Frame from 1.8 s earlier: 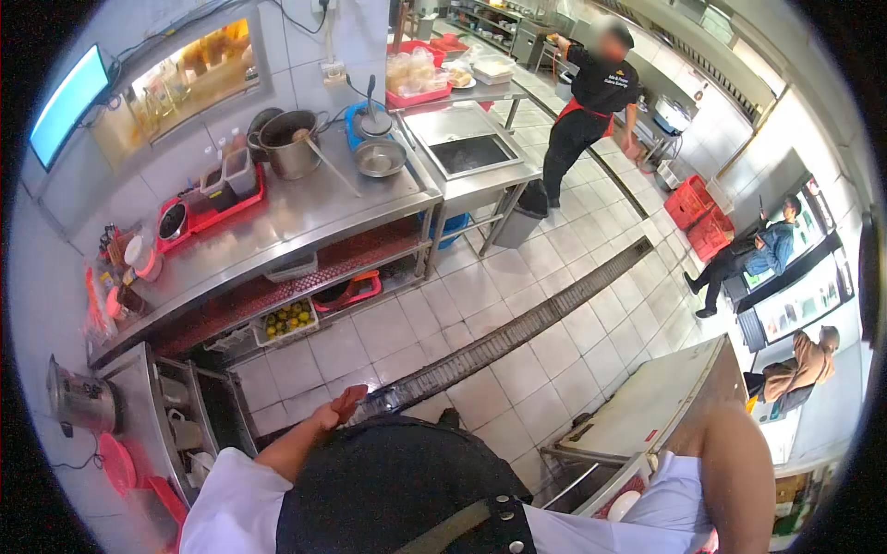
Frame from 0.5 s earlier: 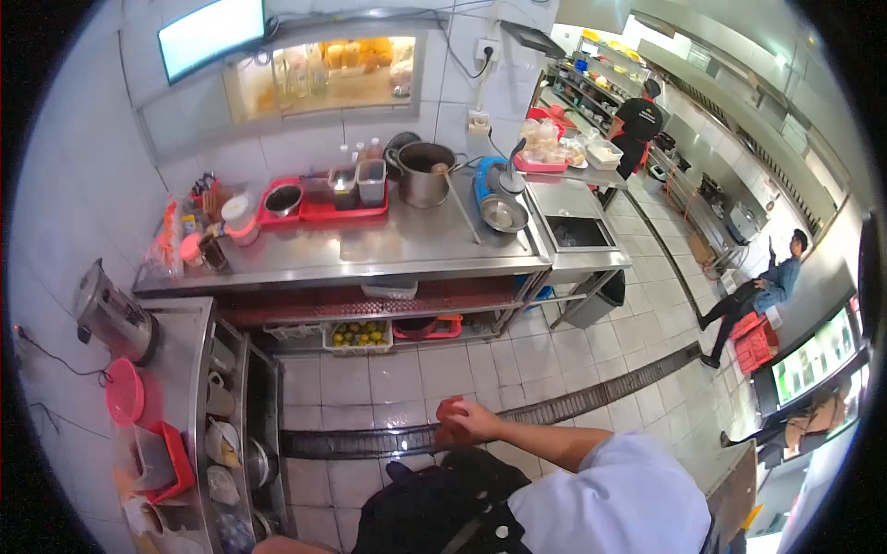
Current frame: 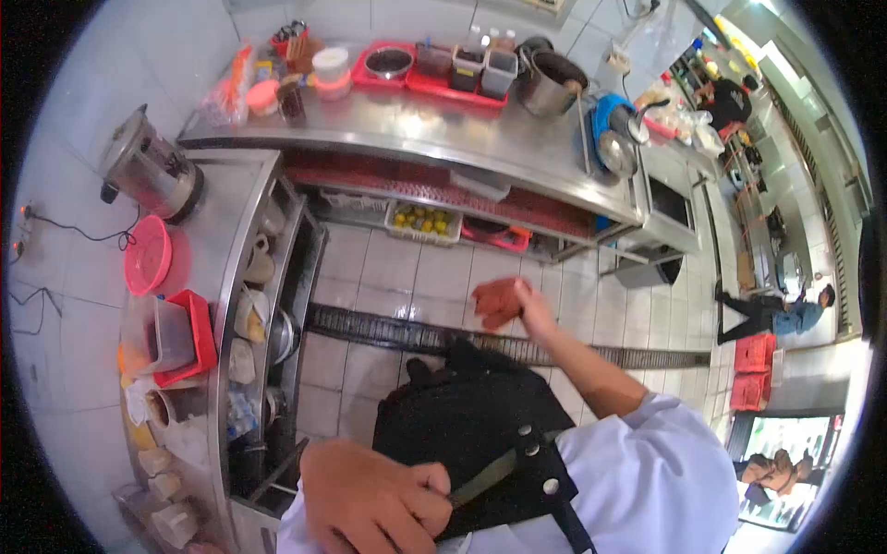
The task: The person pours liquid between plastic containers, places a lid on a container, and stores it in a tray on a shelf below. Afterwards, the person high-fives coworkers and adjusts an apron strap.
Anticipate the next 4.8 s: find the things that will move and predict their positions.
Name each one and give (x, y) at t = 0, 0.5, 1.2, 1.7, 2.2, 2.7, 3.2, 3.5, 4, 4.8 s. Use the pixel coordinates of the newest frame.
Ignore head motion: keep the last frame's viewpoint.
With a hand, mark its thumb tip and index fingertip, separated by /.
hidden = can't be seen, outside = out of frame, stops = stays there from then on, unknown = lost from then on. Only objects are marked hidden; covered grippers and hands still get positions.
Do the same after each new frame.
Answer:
reddish-brown cloth: (496, 302) (529, 210) (457, 146) (413, 387) (472, 490) (517, 505) (526, 515) hidden hidden hidden
left hand: outside/(375, 552) (371, 361)/(390, 341) (399, 302)/(398, 307) (416, 390)/(391, 397) (483, 501)/(480, 496) (516, 501)/(513, 504) (542, 519)/(540, 516) (538, 520)/(541, 523) (522, 508)/(519, 518) (509, 325)/(504, 329)
right hand: (519, 278)/(503, 279) (547, 194)/(535, 193) (446, 179)/(442, 158) (414, 376)/(409, 382) (467, 482)/(459, 478) (521, 514)/(516, 521) (515, 520)/(510, 522) (504, 515)/(497, 522) (445, 439)/(439, 439) (562, 171)/(558, 171)

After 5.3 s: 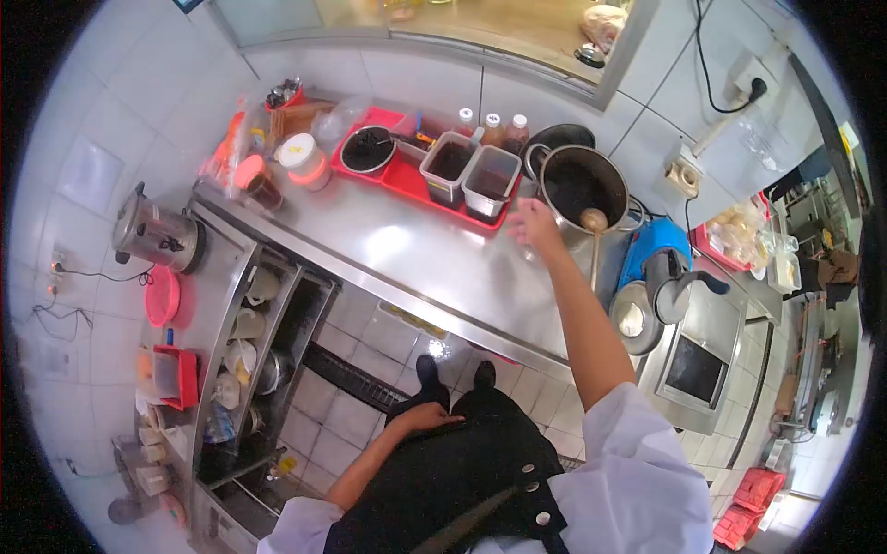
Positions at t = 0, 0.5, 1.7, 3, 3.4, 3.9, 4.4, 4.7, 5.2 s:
small clear plastic container with ladle: (489, 181) (493, 178) (474, 229) (216, 478) (173, 475) (156, 448) stops
dark-stained plastic measuring jug: (170, 417) (170, 417) (170, 417) (170, 417) (170, 417) (170, 417) (170, 417) (169, 413) (115, 397)
left hand: (460, 416)/(442, 422) (415, 356)/(406, 362) (412, 248)/(416, 251) (201, 484)/(202, 483) (164, 477)/(164, 476) (144, 445)/(144, 442) stops
right hand: (518, 198)/(514, 202) (506, 189)/(509, 195) (504, 239)/(509, 220) (201, 468)/(216, 464) (165, 471)/(169, 465) (156, 452)/(157, 437) (164, 446)/(171, 439) (168, 434)/(177, 430) (102, 403)/(109, 402)

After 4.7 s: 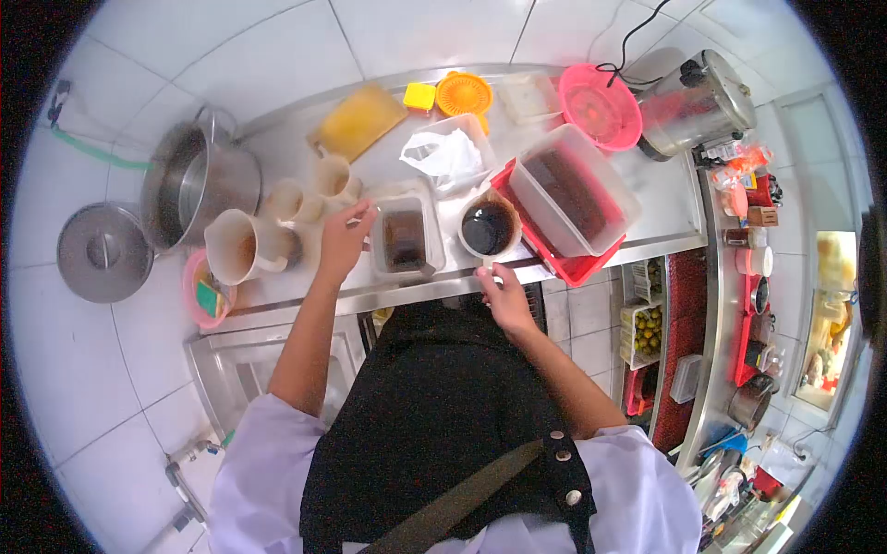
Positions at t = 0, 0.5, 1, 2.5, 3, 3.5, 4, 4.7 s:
small clear plastic container with ladle: (401, 237) (403, 238) (402, 237) (402, 236) (432, 236) (472, 243) (495, 240) (492, 231)
dark-stained plastic measuring jug: (488, 229) (593, 186) (570, 184) (562, 189) (588, 185) (599, 185) (578, 185) (564, 181)
left hand: (374, 210)/(370, 200) (374, 211)/(370, 203) (375, 207)/(373, 195) (382, 230)/(385, 219) (407, 229)/(405, 226) (450, 246)/(449, 241) (478, 248)/(471, 236) (471, 234)/(466, 233)
right hand: (477, 268)/(482, 267) (659, 222)/(634, 218) (595, 153)/(599, 158) (588, 191)/(587, 200) (630, 188)/(620, 196) (648, 182)/(640, 193) (624, 166)/(621, 176) (600, 150)/(606, 166)

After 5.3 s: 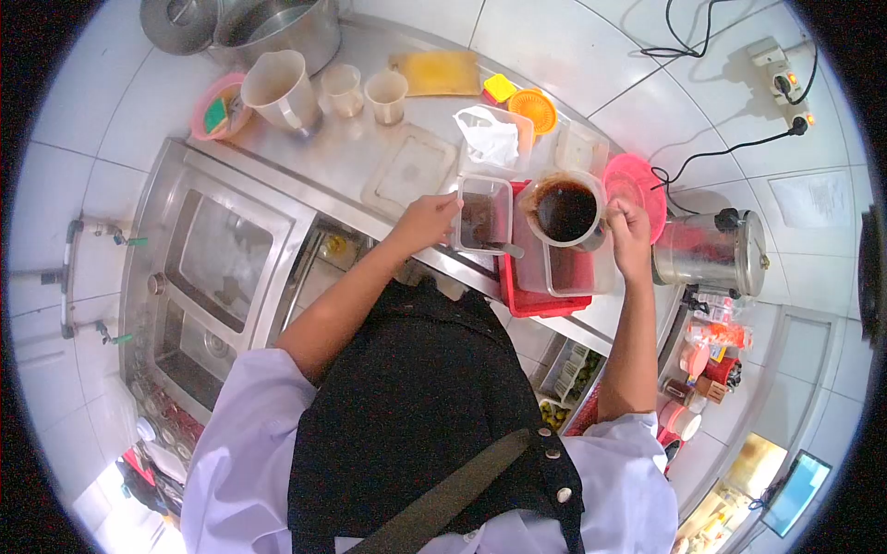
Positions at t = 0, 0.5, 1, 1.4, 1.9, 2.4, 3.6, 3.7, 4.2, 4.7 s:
dark-stained plastic measuring jug: (565, 212) (560, 211) (559, 210) (558, 209) (552, 211) (545, 210) (519, 213) (514, 213) (520, 206) (563, 209)
right hand: (608, 204)/(611, 222) (599, 206)/(602, 217) (595, 204)/(599, 213) (592, 206)/(598, 211) (581, 206)/(595, 214) (569, 205)/(583, 208) (527, 213)/(544, 206) (521, 216)/(538, 207) (488, 235)/(505, 225) (598, 209)/(594, 210)

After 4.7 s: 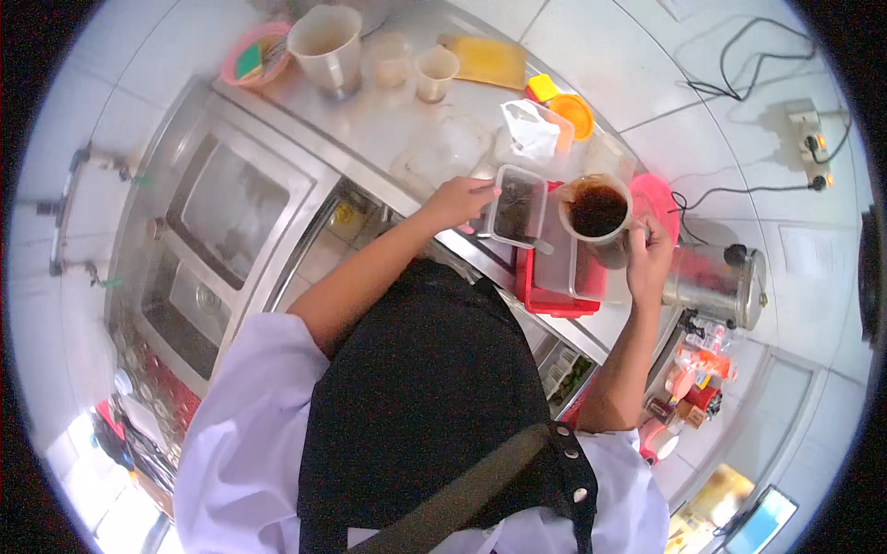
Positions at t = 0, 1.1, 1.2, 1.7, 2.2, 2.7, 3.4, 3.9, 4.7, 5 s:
dark-stained plastic measuring jug: (599, 215) (577, 242) (579, 240) (600, 234) (603, 227) (587, 216) (578, 213) (568, 214) (558, 214) (577, 212)
right hand: (632, 222)/(627, 221) (595, 205)/(591, 221) (597, 203)/(593, 219) (633, 240)/(617, 250) (635, 238)/(634, 250) (615, 218)/(623, 224) (602, 214)/(611, 215) (593, 214)/(605, 213) (581, 210)/(598, 213) (609, 216)/(620, 222)

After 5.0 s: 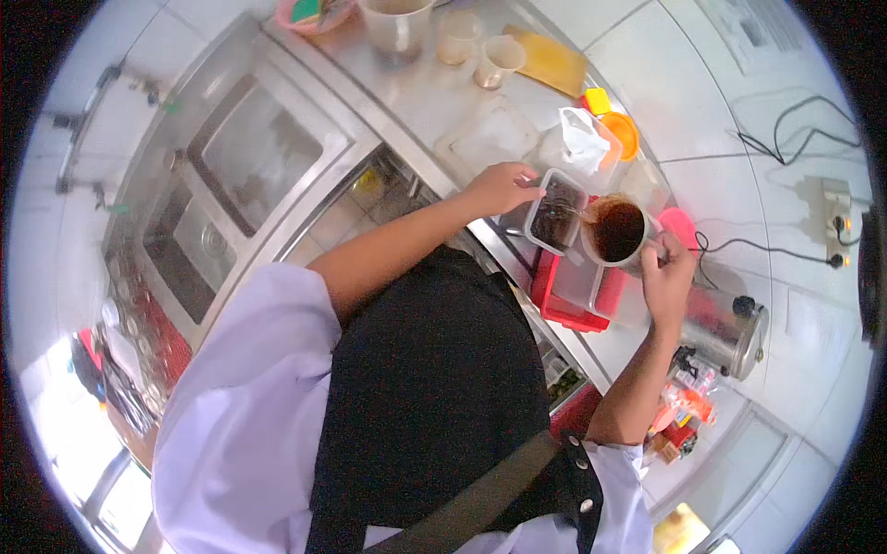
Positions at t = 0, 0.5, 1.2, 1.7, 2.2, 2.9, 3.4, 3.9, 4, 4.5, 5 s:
dark-stained plastic measuring jug: (618, 231) (645, 264) (669, 271) (656, 296) (661, 282) (669, 295) (670, 261) (662, 248) (656, 247) (652, 267) (639, 277)
left hand: (542, 192)/(532, 177) (546, 193)/(552, 171) (545, 192)/(552, 169) (547, 194)/(555, 172) (561, 181)/(557, 173) (571, 178)/(561, 178) (566, 170)/(559, 172) (559, 165)/(553, 166) (554, 158)/(549, 157) (491, 142)/(488, 140) (400, 269)/(400, 265)
right hand: (648, 243)/(656, 251) (675, 290)/(660, 297) (696, 283)/(686, 293) (633, 247)/(637, 248) (622, 250)/(625, 255) (628, 270)/(634, 277) (620, 277)/(631, 275) (629, 275)/(641, 274) (621, 274)/(633, 275) (639, 278)/(650, 279) (631, 279)/(644, 272)

